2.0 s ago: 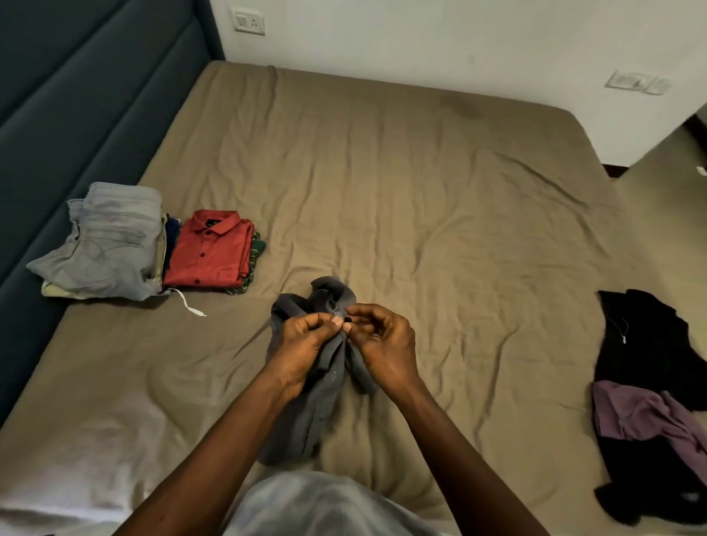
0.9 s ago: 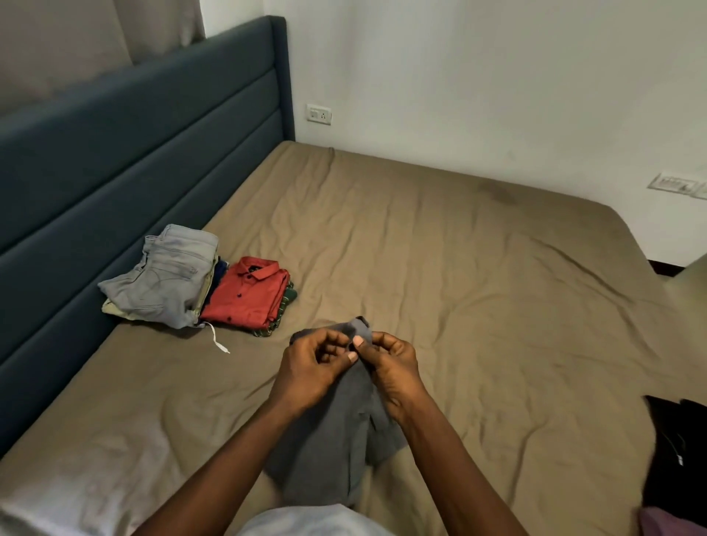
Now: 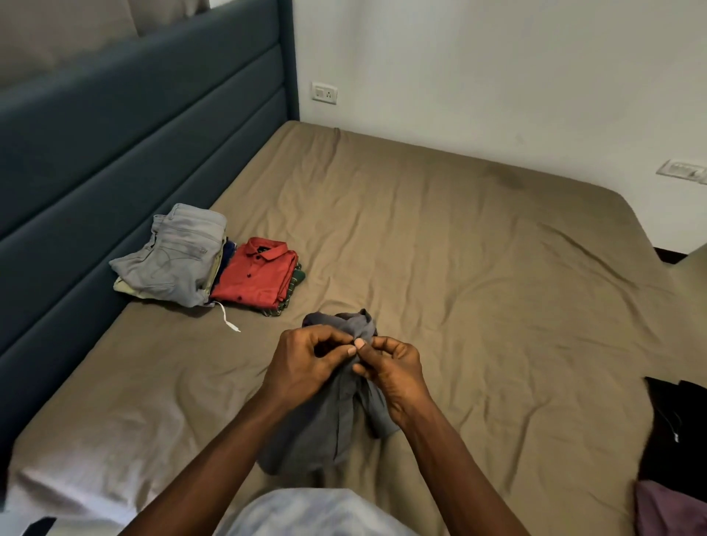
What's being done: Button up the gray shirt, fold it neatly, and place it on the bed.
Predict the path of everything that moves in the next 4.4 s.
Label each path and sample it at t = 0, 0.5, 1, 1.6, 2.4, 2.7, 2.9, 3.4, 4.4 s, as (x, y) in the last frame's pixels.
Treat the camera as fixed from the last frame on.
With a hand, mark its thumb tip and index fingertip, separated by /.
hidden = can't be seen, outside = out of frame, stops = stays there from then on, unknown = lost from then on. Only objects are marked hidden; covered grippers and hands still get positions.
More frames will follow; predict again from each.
gray ombre shirt: (326, 411) (335, 402) (328, 408) (342, 388) (366, 398) (366, 396) (364, 401) (367, 382) (362, 400)
left hand: (350, 348)/(352, 339) (344, 346)/(341, 348) (352, 340)/(351, 339) (352, 328)/(367, 314) (385, 329)/(385, 340) (386, 329)/(386, 341) (387, 322)/(394, 326) (372, 321)/(378, 322) (387, 348)/(387, 344)
right hand: (356, 342)/(354, 344) (348, 350)/(349, 347) (355, 341)/(353, 339) (369, 317)/(365, 307) (394, 340)/(389, 331) (400, 327)/(395, 327) (392, 333)/(396, 327) (429, 330)/(431, 320) (393, 350)/(385, 336)

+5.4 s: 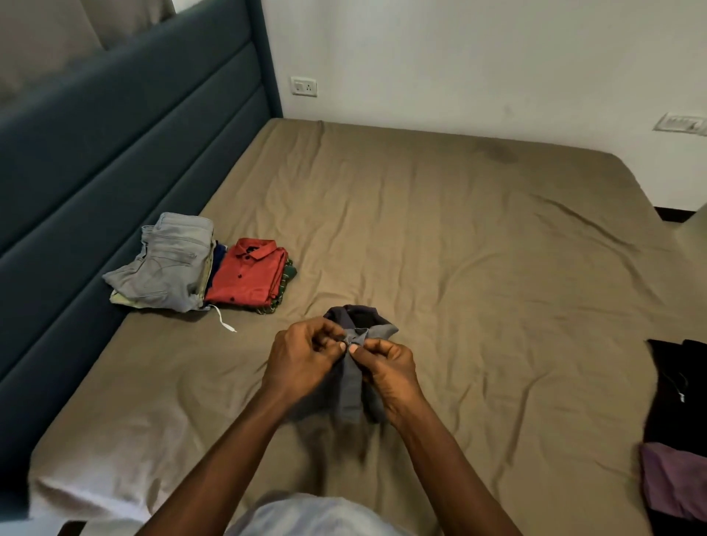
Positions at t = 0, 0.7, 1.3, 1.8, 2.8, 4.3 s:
gray ombre shirt: (345, 381) (335, 390) (320, 394) (334, 400) (335, 383) (357, 329)
left hand: (341, 345)/(343, 339) (345, 353)/(347, 349) (335, 371)/(350, 359) (365, 358)/(360, 357) (360, 339)/(363, 335) (335, 276)/(337, 300)
right hand: (349, 351)/(348, 357) (360, 354)/(352, 345) (356, 367)/(350, 362) (377, 356)/(368, 350) (376, 339)/(376, 332) (391, 332)/(382, 305)

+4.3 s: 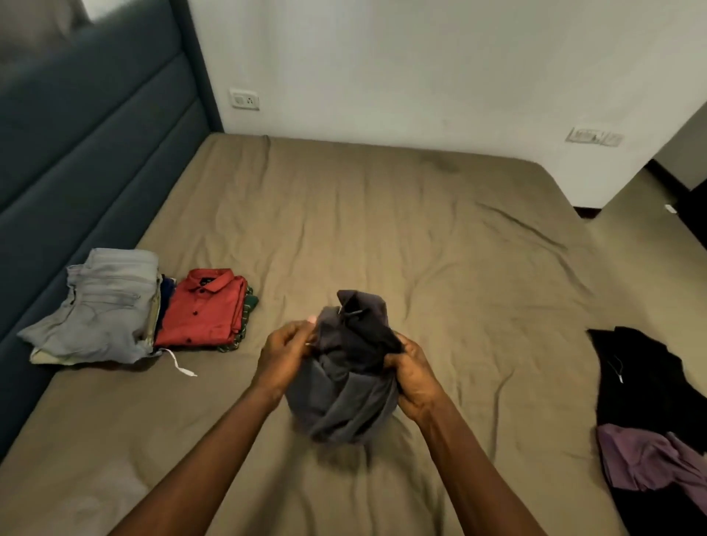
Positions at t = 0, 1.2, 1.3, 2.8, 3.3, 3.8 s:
gray ombre shirt: (344, 370) (389, 314) (400, 321) (227, 285) (225, 468) (220, 482)
left hand: (316, 318)/(320, 342) (377, 206)/(366, 195) (379, 224)/(376, 210) unknown
right hand: (379, 368)/(366, 340) (437, 195)/(407, 188) (454, 160)/(419, 152) unknown

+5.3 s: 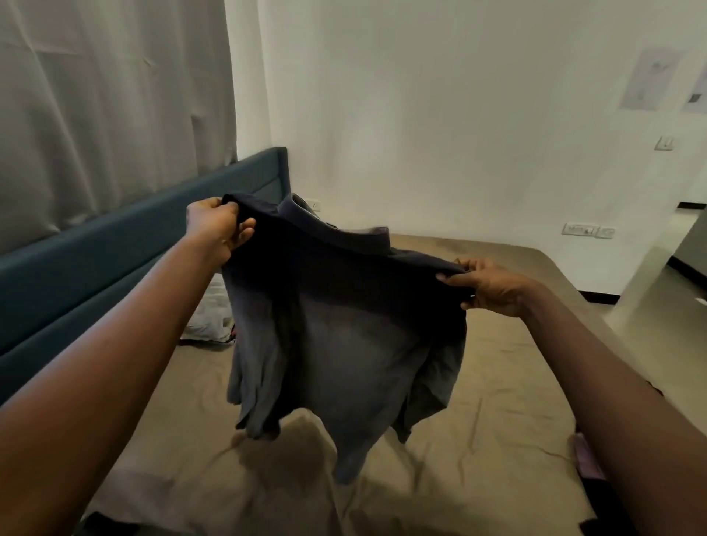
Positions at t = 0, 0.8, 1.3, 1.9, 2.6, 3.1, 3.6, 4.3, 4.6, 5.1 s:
gray ombre shirt: (342, 329) (346, 372) (369, 331) (367, 364) (364, 367) (364, 375) stops
left hand: (232, 207)/(240, 202) (215, 266)/(215, 249) (286, 243)/(288, 236) (336, 301)/(336, 301) (347, 332)/(343, 326) (296, 406)/(285, 407) (289, 395)/(279, 399) (296, 389)/(287, 392) (298, 394)/(287, 399) (297, 389)/(284, 406)

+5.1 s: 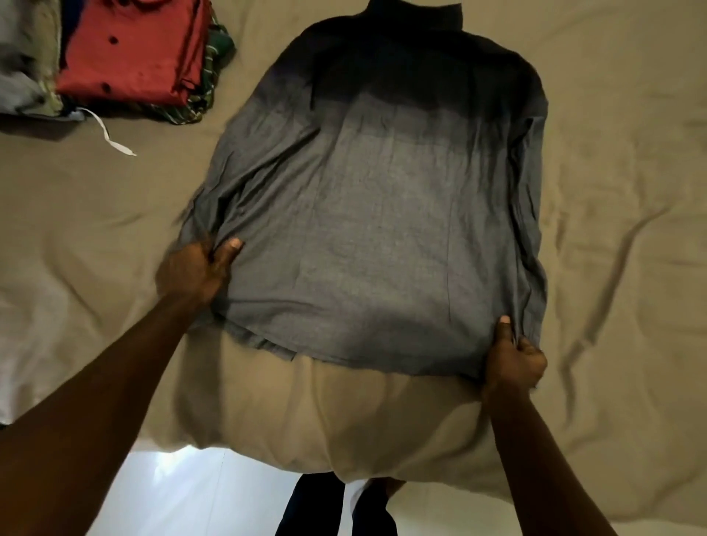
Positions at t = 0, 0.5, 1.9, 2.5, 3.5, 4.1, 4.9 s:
gray ombre shirt: (381, 199) (385, 205) (384, 216) (386, 219) (389, 231) (360, 198) (409, 216)
left hand: (233, 237)/(213, 270) (196, 250)/(193, 272) (304, 370)/(301, 350) (291, 347)/(276, 336) (177, 318)/(150, 277) (191, 218)/(186, 215) (304, 223)/(266, 188)
right hand: (507, 315)/(499, 344) (494, 332)/(499, 328) (362, 331)/(364, 330) (343, 370)/(349, 360) (276, 390)/(279, 350) (281, 185)/(281, 195) (515, 126)/(532, 122)

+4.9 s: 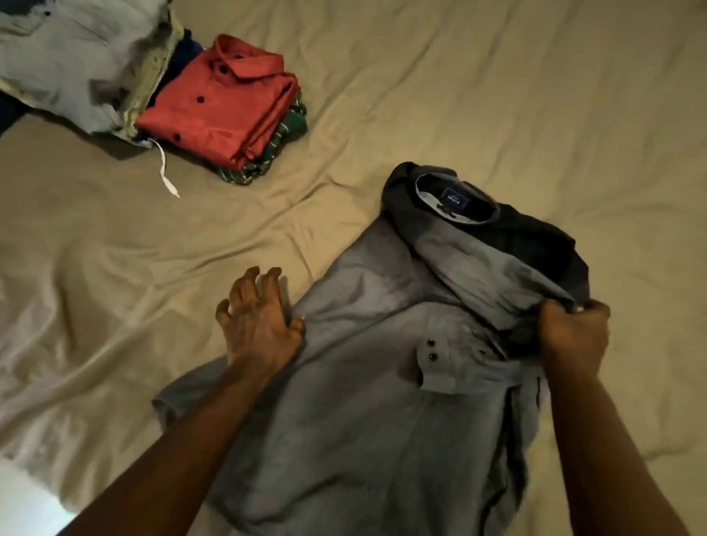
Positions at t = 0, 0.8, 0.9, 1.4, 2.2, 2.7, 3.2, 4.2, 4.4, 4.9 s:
gray ombre shirt: (403, 359) (406, 374) (397, 377) (391, 346) (375, 329) (389, 360) (398, 355) (400, 356) (391, 354) (406, 340)
left hand: (299, 325)/(277, 278) (278, 439)/(270, 448) (285, 403)/(264, 416) (322, 290)/(307, 298) (274, 385)/(253, 373) (205, 413)/(194, 400) (240, 377)/(241, 342) (209, 393)/(189, 393) (237, 380)/(235, 350) (357, 282)/(353, 282)
right hand: (540, 313)/(560, 312) (381, 301)/(389, 311) (400, 298)/(431, 298) (433, 155)/(427, 171) (355, 254)/(392, 261) (268, 430)/(267, 430) (299, 440)/(300, 456) (290, 415)/(307, 432) (297, 407)/(314, 375) (443, 273)/(490, 254)

